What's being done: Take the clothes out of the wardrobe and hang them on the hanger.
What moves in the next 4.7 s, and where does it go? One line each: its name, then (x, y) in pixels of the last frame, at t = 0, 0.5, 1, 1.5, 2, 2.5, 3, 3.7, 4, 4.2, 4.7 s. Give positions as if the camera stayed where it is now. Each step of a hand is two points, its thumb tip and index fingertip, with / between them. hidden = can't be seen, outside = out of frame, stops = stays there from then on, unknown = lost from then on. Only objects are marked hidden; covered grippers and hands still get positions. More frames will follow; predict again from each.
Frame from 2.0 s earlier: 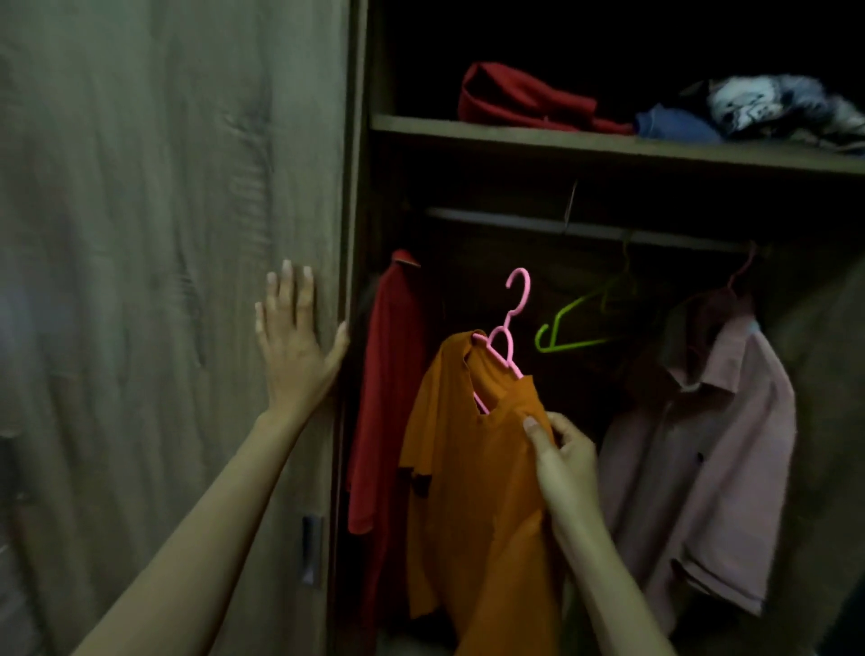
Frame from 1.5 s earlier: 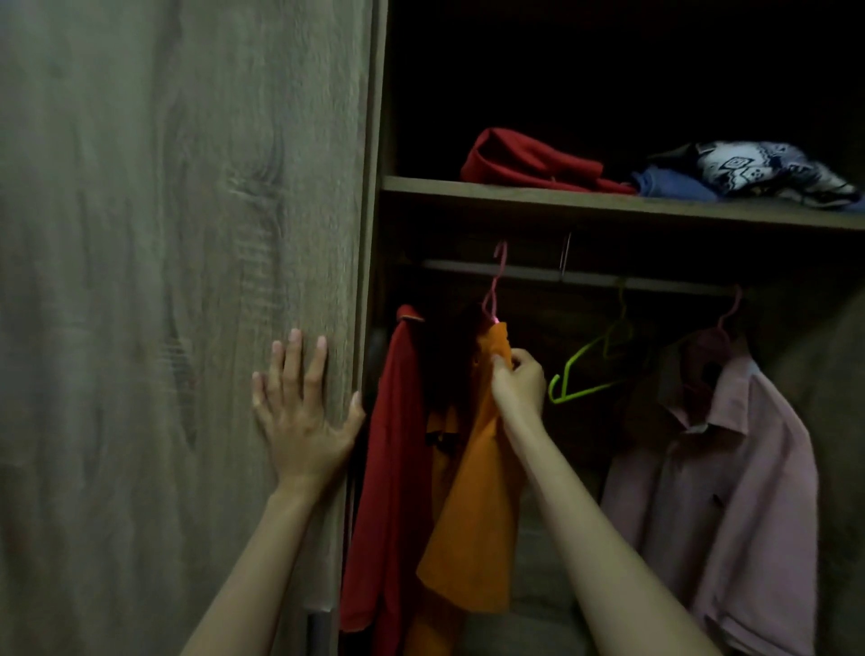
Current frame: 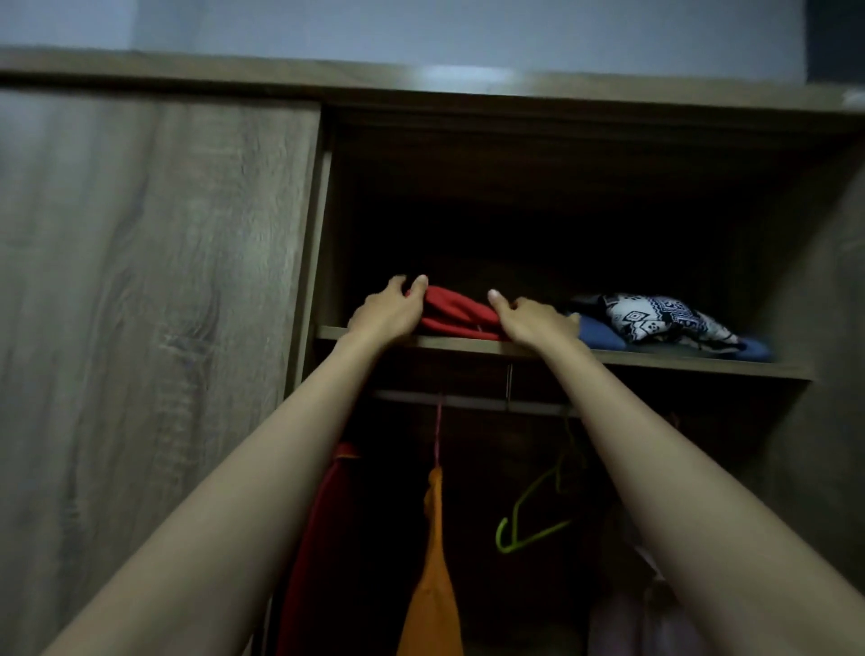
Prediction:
red polo shirt with white trim: (457, 314) (475, 301) (500, 587) outside outside outside outside outside outside outside outside
left hand: (424, 276)/(406, 278) (444, 285)/(446, 263) (469, 581)/(409, 500) outside outside outside outside outside outside outside outside
right hand: (495, 291)/(516, 308) (513, 305)/(518, 297) (647, 634)/(638, 571) outside outside outside outside outside outside outside outside

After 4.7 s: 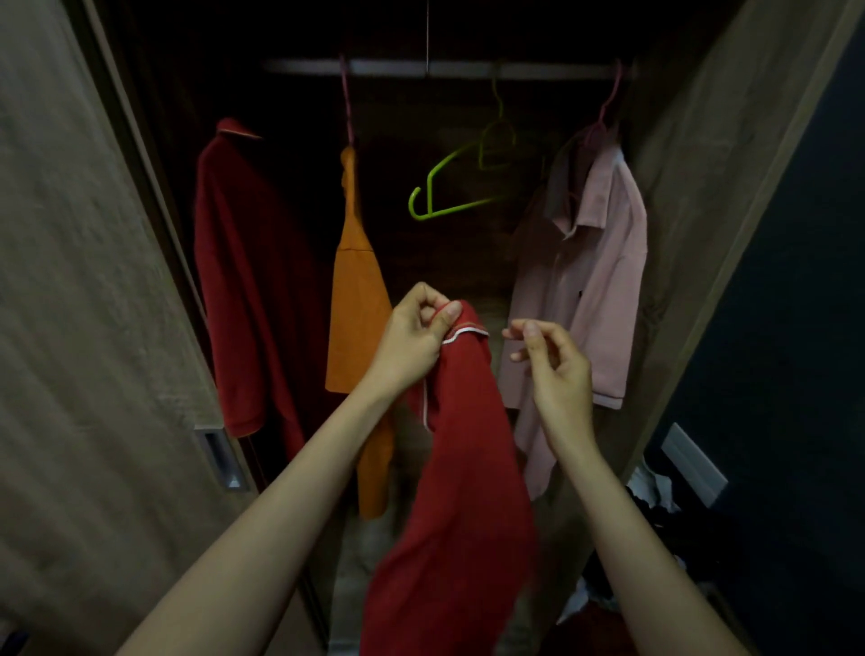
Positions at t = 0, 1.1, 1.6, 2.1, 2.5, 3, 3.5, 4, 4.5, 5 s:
red polo shirt with white trim: (462, 494) (442, 444) (457, 441) (401, 407) (344, 373) (382, 394) (446, 413) (438, 374) (443, 402) (458, 424)
green plastic hanger: (470, 173) (470, 173) (470, 173) (470, 173) (470, 155) (487, 212) (561, 315) (519, 333) (517, 306) (523, 307)
left hand: (455, 305)/(448, 315) (445, 302)/(440, 282) (389, 296)/(389, 311) (375, 219)/(385, 235) (349, 205)/(357, 226) (397, 234)/(398, 242) (437, 227)/(433, 230) (461, 227)/(457, 229) (459, 206)/(456, 205) (522, 239)/(518, 236)
right hand: (528, 326)/(513, 326) (490, 304)/(478, 298) (508, 262)/(494, 297) (482, 189)/(472, 191) (444, 147)/(439, 144) (504, 231)/(484, 222) (632, 363)/(598, 371) (588, 373)/(556, 385) (589, 338)/(557, 352) (580, 333)/(550, 348)

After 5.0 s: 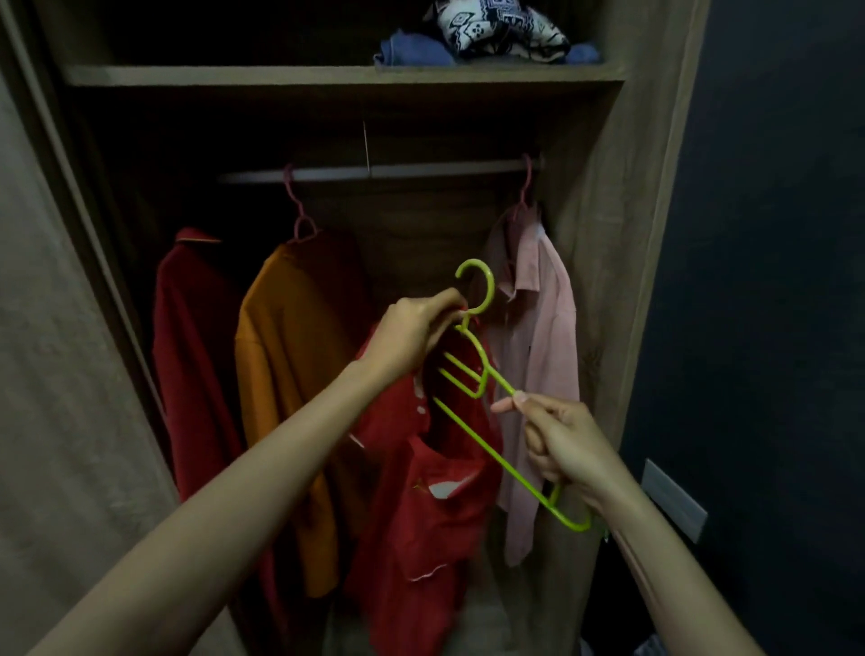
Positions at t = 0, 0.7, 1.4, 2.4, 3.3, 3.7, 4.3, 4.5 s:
red polo shirt with white trim: (422, 494) (381, 466) (364, 515) (443, 485) (449, 421) (410, 377) (413, 375) (424, 376)
green plastic hanger: (468, 375) (451, 321) (345, 357) (426, 341) (405, 275) (385, 199) (395, 207) (400, 211)
left hand: (460, 313)/(458, 310) (427, 283)/(411, 283) (308, 337)/(302, 323) (378, 319)/(364, 321) (139, 305)/(50, 267) (121, 312)/(48, 265) (120, 311)/(53, 265) (123, 313)/(55, 266)
right hand: (520, 393)/(496, 409) (468, 438)/(467, 432) (517, 395)/(498, 396) (496, 349)/(499, 358) (452, 314)/(446, 313) (413, 240)/(405, 251) (415, 256)/(417, 262) (414, 277)/(427, 266)

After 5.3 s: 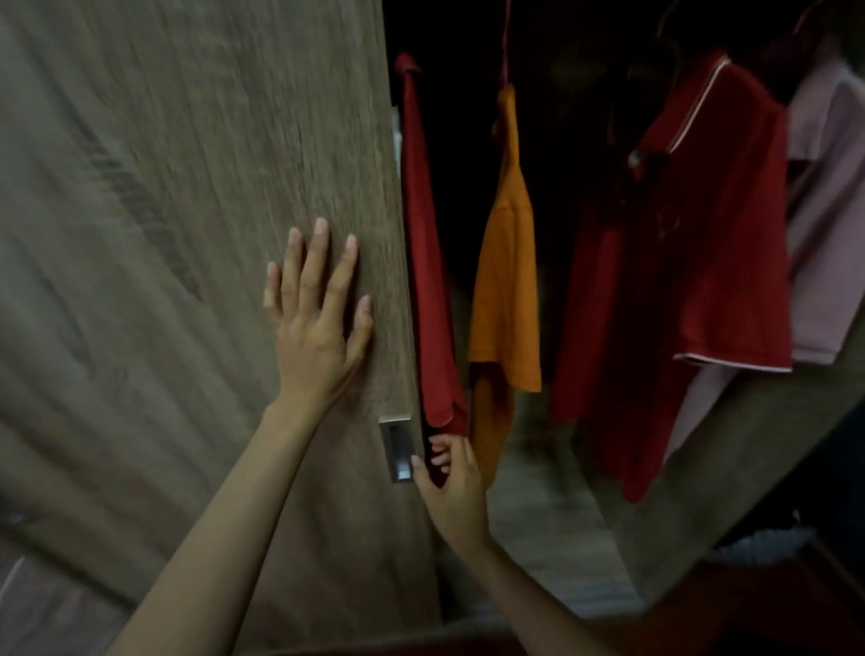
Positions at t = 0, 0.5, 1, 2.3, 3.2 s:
wooden sliding wardrobe door: (210, 318) (235, 328) (364, 305) (626, 297) (652, 307)
left hand: (359, 287)/(339, 234) (376, 297)/(363, 248) (489, 321)/(505, 274) (724, 335)/(759, 291) (741, 343)/(785, 290)
right hand: (416, 460)/(429, 445) (417, 456)/(437, 451) (518, 448)/(534, 439) (792, 415)/(857, 417) (817, 419)/(836, 428)

